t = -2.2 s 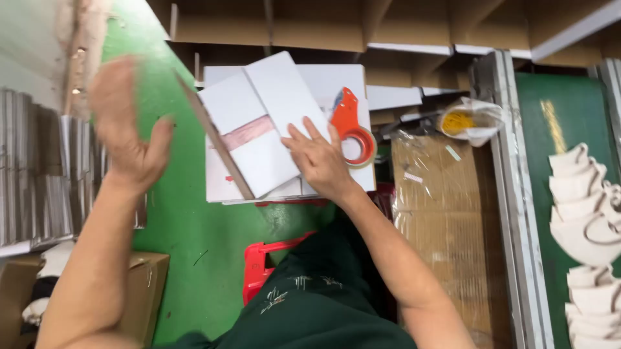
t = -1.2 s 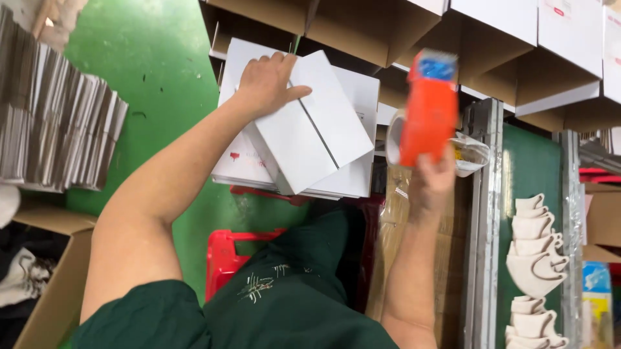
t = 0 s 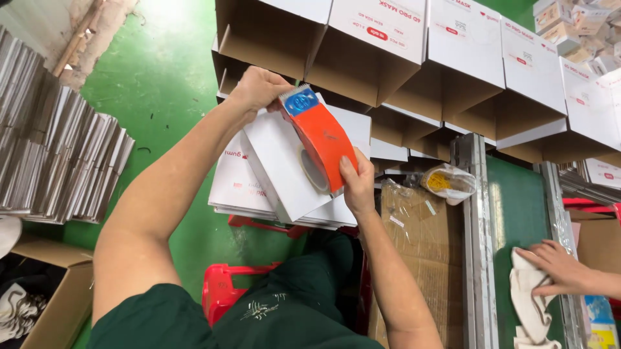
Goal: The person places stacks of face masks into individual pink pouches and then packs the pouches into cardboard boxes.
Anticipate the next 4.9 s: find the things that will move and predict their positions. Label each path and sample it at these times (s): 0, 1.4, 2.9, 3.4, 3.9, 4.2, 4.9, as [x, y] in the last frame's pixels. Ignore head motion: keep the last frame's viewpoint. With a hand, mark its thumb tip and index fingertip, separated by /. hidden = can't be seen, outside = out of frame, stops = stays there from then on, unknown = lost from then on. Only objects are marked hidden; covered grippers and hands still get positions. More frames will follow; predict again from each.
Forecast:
white cardboard box: [286, 163] [295, 129] outside [283, 38] [302, 87] stops
orange tape dispenser: [320, 141] [346, 220] [350, 187] [346, 136] [345, 116] stops
stack of cream face masks: [534, 341] [534, 341] [534, 341] [534, 341] [573, 178] [580, 189] [484, 273]
left hand: [292, 88]/[290, 97] [327, 174]/[308, 134] [271, 22]/outside unknown
right hand: [345, 157]/[334, 145] [359, 229]/[362, 238] [343, 214]/[349, 200] [333, 170]/[351, 144] [516, 172]/[578, 175] [541, 167]/[566, 162] [490, 311]/[524, 305]

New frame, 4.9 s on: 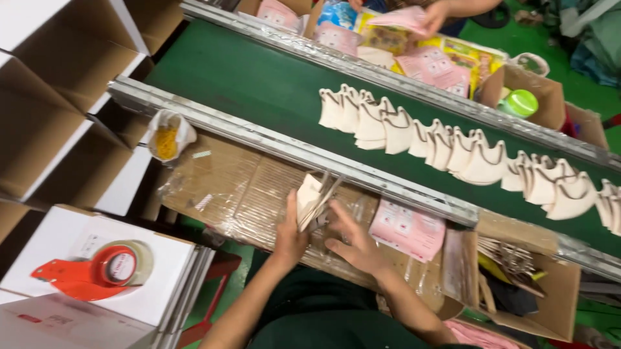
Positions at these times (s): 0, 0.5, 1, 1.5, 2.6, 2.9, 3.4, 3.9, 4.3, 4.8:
stack of cream face masks: [315, 199] [327, 219] [367, 263] [428, 307] [397, 262] [413, 270] [377, 270] hidden hidden hidden
pink mask pouch: [408, 229] [408, 229] [408, 229] [400, 241] [415, 231] [355, 217] [329, 197] [323, 204] [349, 246] [343, 242]
left hand: [305, 225]/[289, 192] [314, 231]/[305, 206] [347, 250]/[347, 246] [378, 261]/[379, 248] [373, 247]/[373, 246] [358, 263]/[359, 261] [327, 233]/[321, 213] [338, 236]/[336, 226] [338, 251]/[325, 234] [314, 231]/[315, 229]
right hand: [332, 236]/[340, 194] [323, 226]/[324, 212] [362, 262]/[354, 230] [441, 305]/[440, 298] [401, 252]/[400, 243] [390, 246]/[394, 229] [360, 245]/[370, 219] [357, 252]/[353, 247] [368, 253]/[357, 243] [380, 233]/[374, 237]

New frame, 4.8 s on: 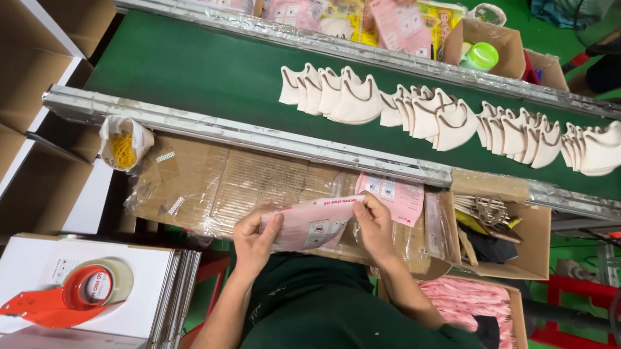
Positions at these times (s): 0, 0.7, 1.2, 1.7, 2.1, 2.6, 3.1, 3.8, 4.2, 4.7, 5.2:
pink mask pouch: [312, 223] [224, 199] stops
stack of cream face masks: [332, 95] [326, 87] [307, 162] [300, 213] [309, 206] [407, 287] [427, 247] [397, 224] [393, 224] [332, 233] hidden
pink mask pouch: [391, 198] [391, 198] [391, 198] [391, 198] [391, 198] [391, 198] [396, 204] [420, 203] [362, 206] [311, 175] [325, 177]
left hand: [279, 216]/[281, 214] [293, 82]/[277, 74] [320, 203]/[323, 173] [298, 219]/[284, 195] [302, 219]/[295, 196] [362, 228]/[368, 225] [376, 225]/[374, 209] [381, 212]/[378, 211] [347, 256]/[345, 254] [311, 215]/[308, 203] [321, 217]/[316, 208]
right hand: [353, 207]/[347, 212] [331, 132]/[353, 84] [334, 191]/[337, 156] [315, 219]/[314, 203] [314, 223]/[317, 194] [405, 260]/[403, 250] [438, 245]/[437, 238] [410, 220]/[412, 211] [391, 215]/[395, 195] [344, 223]/[342, 216] [343, 224]/[340, 211]

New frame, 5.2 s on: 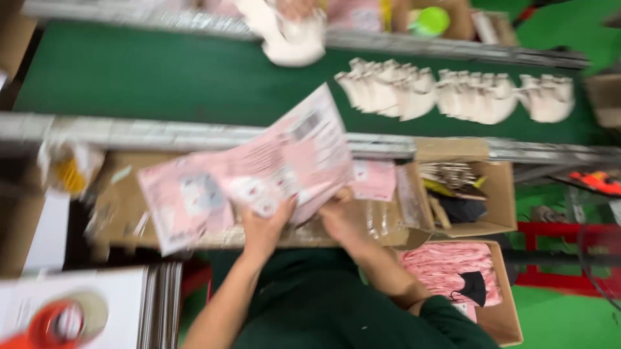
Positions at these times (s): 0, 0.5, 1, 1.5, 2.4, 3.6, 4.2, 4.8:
pink mask pouch: [286, 160] [297, 155] [299, 186] [294, 201] [184, 182] [190, 178] stops
stack of cream face masks: [388, 89] [388, 89] [388, 89] [388, 89] [388, 89] [293, 148] [286, 197] [327, 224]
left hand: [290, 202]/[284, 193] [306, 199]/[299, 185] [305, 215]/[288, 196] [264, 202]/[264, 194] [154, 181]/[149, 183] [285, 177]/[278, 149] [283, 218]/[270, 192] [314, 218]/[314, 211]
right hand: [314, 204]/[309, 192] [311, 196]/[308, 174] [328, 201]/[320, 191] [339, 179]/[335, 176] [328, 197]/[323, 188] [307, 202]/[310, 155] [294, 207]/[289, 189] [330, 214]/[324, 196]

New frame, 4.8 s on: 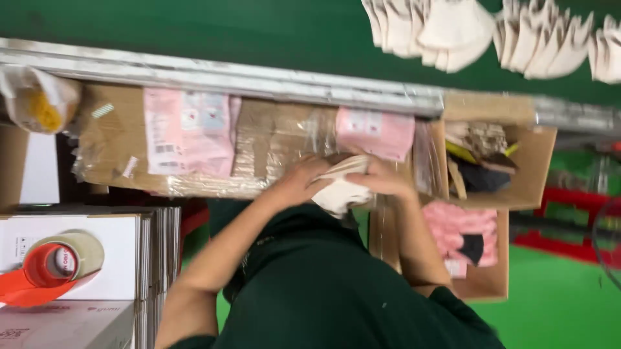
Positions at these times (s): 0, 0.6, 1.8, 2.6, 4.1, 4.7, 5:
stack of cream face masks: [342, 184] [417, 193] [363, 147] hidden hidden hidden hidden
pink mask pouch: [375, 133] [389, 140] [298, 91] [335, 155] [299, 168] [234, 117] [234, 117]
stack of cream face masks: [429, 31] [429, 31] [429, 31] [429, 31] [429, 31] [429, 31] outside
left hand: [329, 177]/[330, 170] [356, 172]/[356, 161] [324, 153]/[323, 142] [356, 193]/[350, 166] [272, 188]/[261, 160] [250, 52]/[214, 26] outside
right hand: [347, 176]/[343, 155] [434, 189]/[432, 179] [371, 159]/[370, 149] [376, 160]/[366, 148] [353, 129]/[344, 121] [400, 85]/[432, 44] [343, 62]/outside

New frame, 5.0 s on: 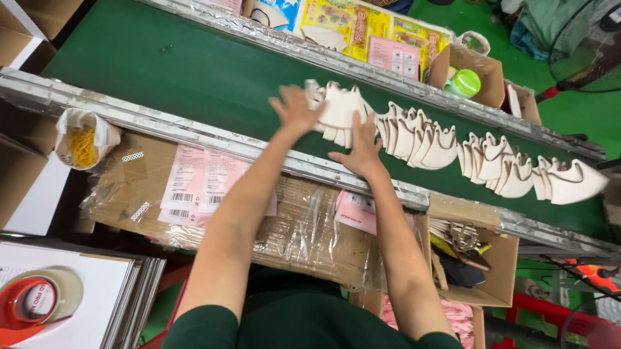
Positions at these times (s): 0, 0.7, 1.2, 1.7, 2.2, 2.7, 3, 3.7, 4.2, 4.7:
stack of cream face masks: [340, 111] [349, 212] [329, 212] [321, 222] [348, 258] [396, 249] [393, 247] [370, 256] [341, 239] hidden
pink mask pouch: [361, 211] [361, 211] [361, 211] [361, 211] [361, 211] [380, 237] [377, 258] outside [210, 316] [214, 345]
left hand: [326, 102]/[304, 84] [316, 241]/[336, 218] [312, 236]/[317, 212] [319, 247]/[316, 216] [343, 236]/[348, 234] [364, 226]/[360, 209] [361, 224]/[361, 218] [335, 276]/[332, 274] [310, 240]/[306, 216] [336, 253]/[336, 230]
right hand: [332, 155]/[360, 108] [354, 220]/[348, 212] [326, 246]/[321, 236] [322, 242]/[326, 224] [356, 245]/[352, 221] [405, 250]/[405, 240] [408, 243]/[409, 232] [379, 222]/[381, 217] [339, 233]/[336, 217] [337, 255]/[339, 221]

